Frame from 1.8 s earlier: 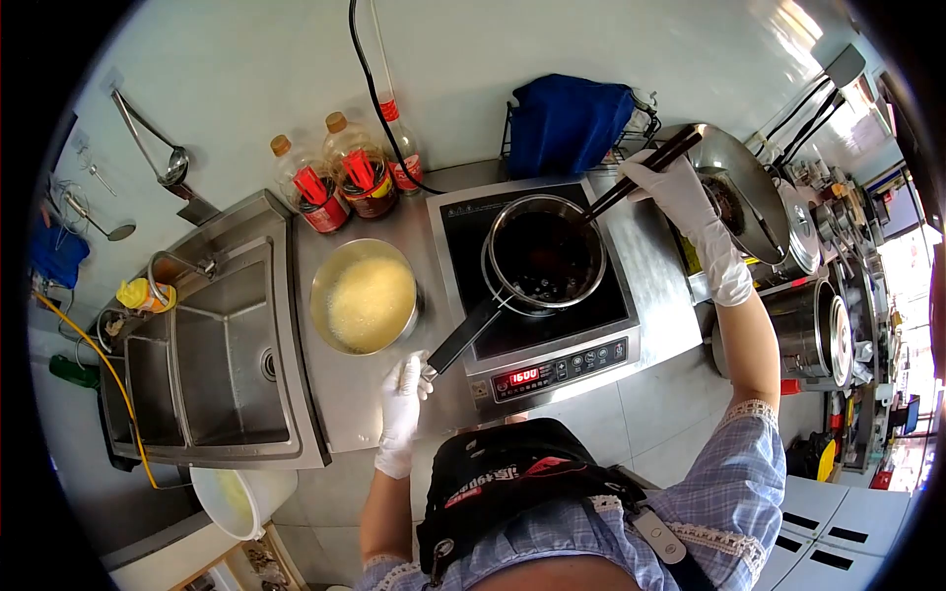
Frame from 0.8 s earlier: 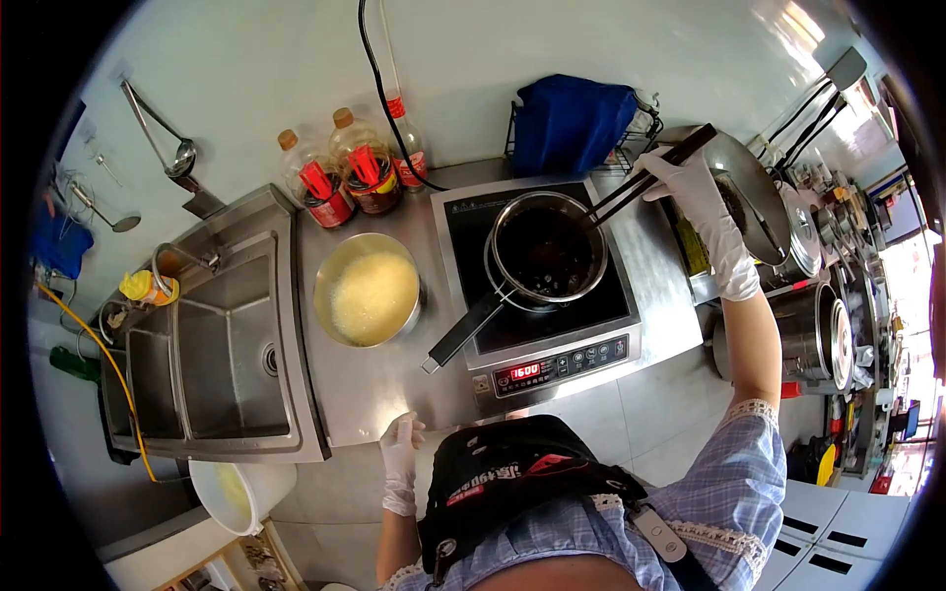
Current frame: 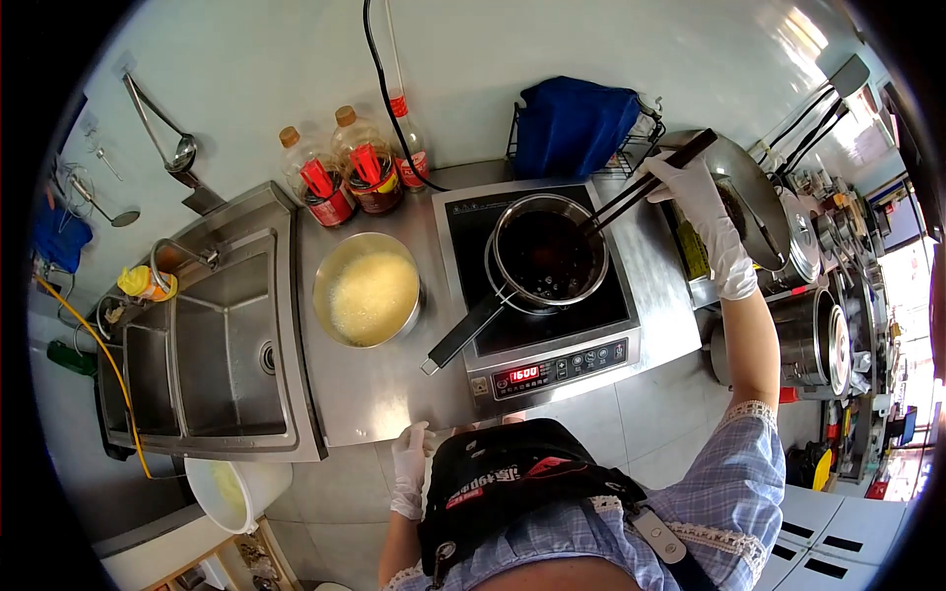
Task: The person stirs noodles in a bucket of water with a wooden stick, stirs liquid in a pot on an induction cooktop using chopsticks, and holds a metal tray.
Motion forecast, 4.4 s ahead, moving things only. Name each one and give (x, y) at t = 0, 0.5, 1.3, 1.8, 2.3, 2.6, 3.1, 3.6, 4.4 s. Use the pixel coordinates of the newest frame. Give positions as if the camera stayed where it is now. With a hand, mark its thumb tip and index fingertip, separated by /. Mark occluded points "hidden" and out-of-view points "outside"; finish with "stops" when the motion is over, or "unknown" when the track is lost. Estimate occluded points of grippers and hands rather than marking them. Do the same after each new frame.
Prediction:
long dark chopsticks: (645, 186) (644, 184) (643, 188) (647, 191) (646, 199) (648, 203) (659, 232) (629, 342) (580, 360)
left hand: (421, 427)/(429, 426) (421, 425)/(429, 424) (415, 423)/(424, 423) (412, 419)/(421, 420) (407, 415)/(416, 416) (403, 412)/(412, 414) (399, 413)/(408, 414) (437, 444)/(442, 444) unknown
right hand: (651, 162)/(646, 169) (650, 160)/(646, 169) (649, 163)/(647, 171) (651, 168)/(648, 176) (653, 178)/(649, 186) (649, 185)/(646, 194) (658, 223)/(652, 233) (649, 408)/(658, 397) (597, 429)/(595, 418)

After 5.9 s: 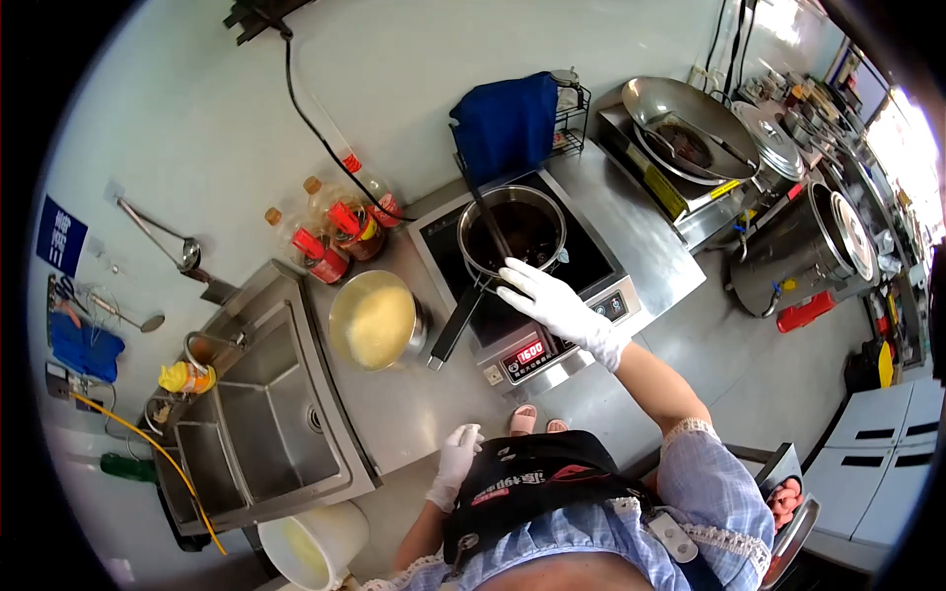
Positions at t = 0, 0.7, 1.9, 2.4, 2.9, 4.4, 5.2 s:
left hand: (475, 430)/(480, 429) (540, 425)/(542, 429) (679, 513)/(675, 507) (736, 366)/(732, 369) (781, 284)/(776, 288) (892, 300)/(889, 304) (893, 251)/(892, 252)
right hand: (530, 303)/(506, 289) (633, 411)/(644, 395) outside (798, 464)/(802, 459) (827, 359)/(826, 359) (865, 407)/(863, 408) (889, 338)/(887, 341)

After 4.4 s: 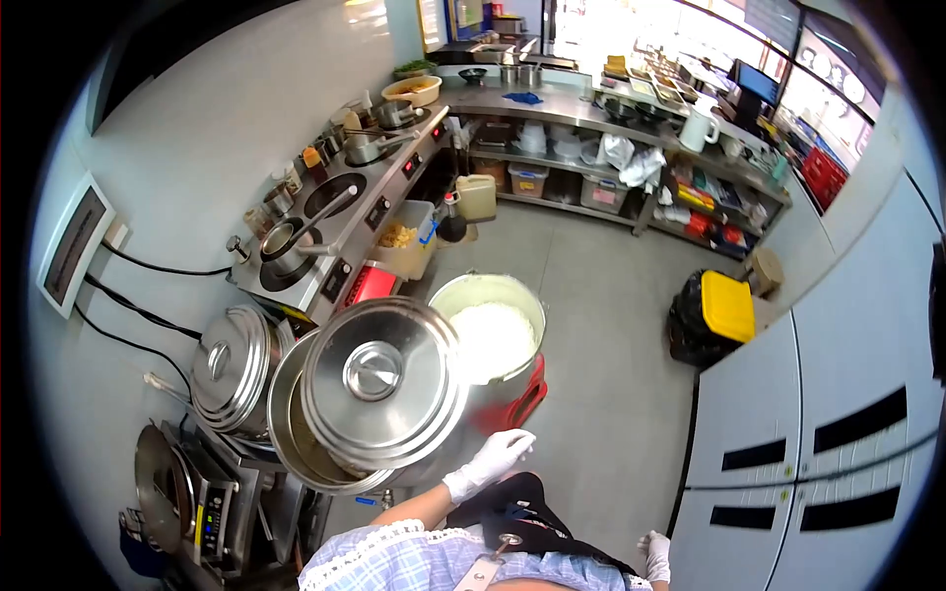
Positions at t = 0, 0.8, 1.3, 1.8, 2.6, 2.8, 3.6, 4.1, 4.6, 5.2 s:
metal tray with wire rack: (492, 134) (492, 134) (492, 134) (492, 134) (492, 134) (484, 137) (492, 121) (477, 105) (460, 113) (450, 114)
left hand: (529, 440)/(533, 441) (564, 222)/(567, 225) (522, 184)/(526, 187) (484, 154)/(489, 157) (493, 151)/(498, 157) (495, 154)/(500, 160) (496, 172)/(500, 177) (497, 162)/(497, 168) (492, 169)/(492, 169) (492, 160)/(491, 158)
right hand: (650, 531)/(644, 536) (686, 319)/(684, 326) (591, 183)/(589, 186) (525, 139)/(522, 143) (507, 161)/(508, 161) (505, 160)/(505, 162) (519, 158)/(519, 158) (516, 145)/(513, 144) (471, 135)/(473, 140) (390, 135)/(390, 142)

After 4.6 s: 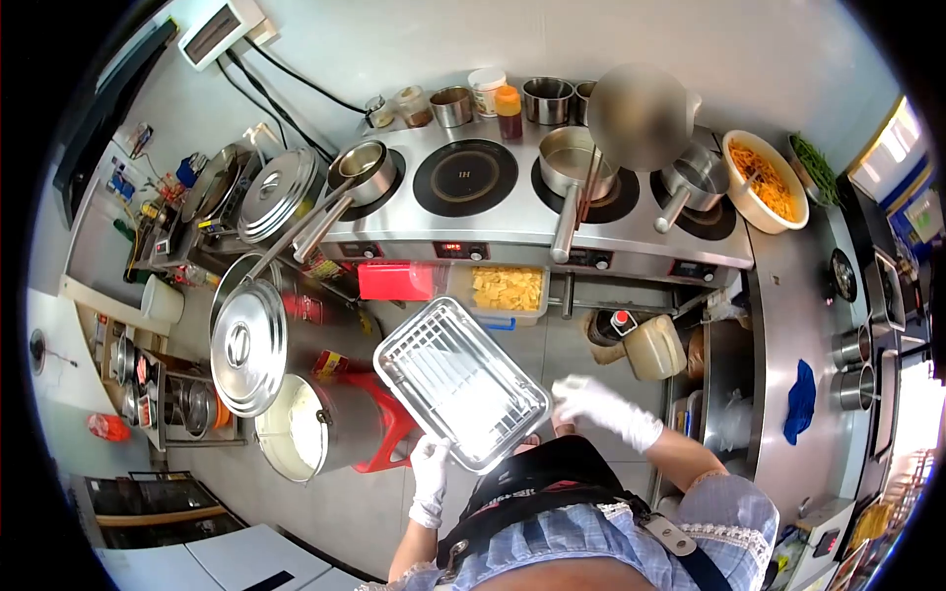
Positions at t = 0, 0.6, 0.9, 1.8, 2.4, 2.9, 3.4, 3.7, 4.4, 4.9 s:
metal tray with wire rack: (460, 384) (475, 353) (492, 342) (491, 322) (414, 412) outside outside (211, 590) (137, 475) (116, 376)
steel saucepan with steel handle: (576, 163) (577, 164) (577, 166) (604, 169) (605, 167) (605, 167) hidden hidden hidden hidden
long reddish-brown chopsticks: (591, 177) (591, 169) (589, 167) (627, 176) (626, 178) hidden hidden hidden hidden hidden
left hand: (447, 441)/(448, 441) (454, 443)/(455, 442) (464, 433)/(465, 433) (471, 424)/(472, 428) (441, 481)/(444, 491) outside outside outside (179, 495)/(180, 497) (149, 405)/(148, 405)
right hand: (561, 382)/(557, 385) (571, 201)/(567, 206) (586, 207)/(580, 212) (637, 213)/(619, 221) (583, 362)/(574, 371) (406, 461)/(407, 470) (320, 527)/(326, 535) (258, 522)/(265, 529) (206, 438)/(208, 445) (176, 354)/(177, 361)

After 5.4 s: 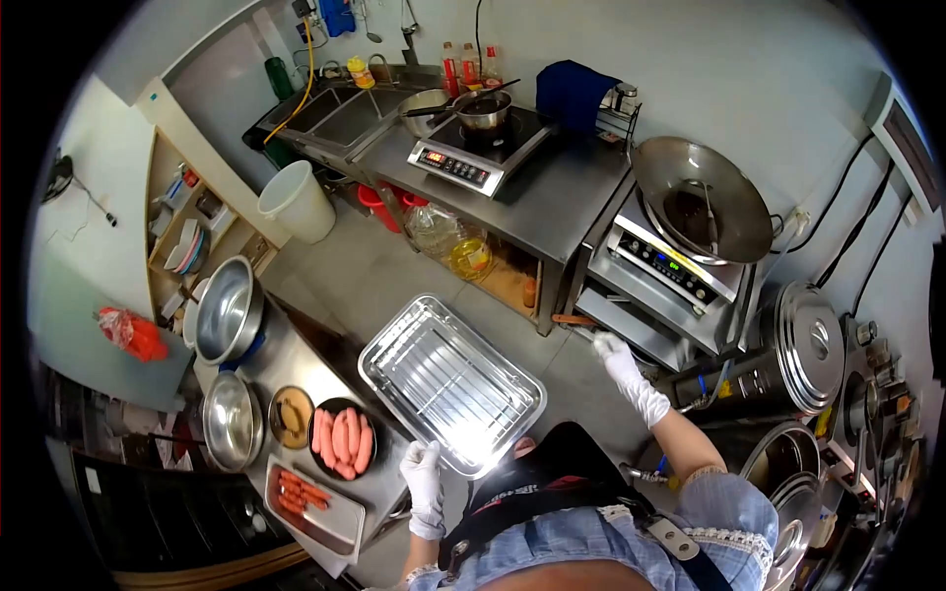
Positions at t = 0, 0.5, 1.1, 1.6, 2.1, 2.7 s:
metal tray with wire rack: (452, 386) (401, 284) (342, 221) (311, 192) (311, 165) (329, 137)
steel pot of yellow batter: (424, 111) (424, 111) (424, 111) (424, 111) (418, 102) (401, 100)
left hand: (435, 444)/(434, 453) (395, 328)/(395, 330) (337, 250)/(339, 252) (300, 216)/(301, 215) (297, 182)/(296, 182) (308, 151)/(306, 152)
right hand: (597, 341)/(595, 338) (551, 198)/(558, 185) (386, 130)/(384, 133) (407, 108)/(414, 115) (413, 106)/(421, 105) (402, 104)/(404, 104)

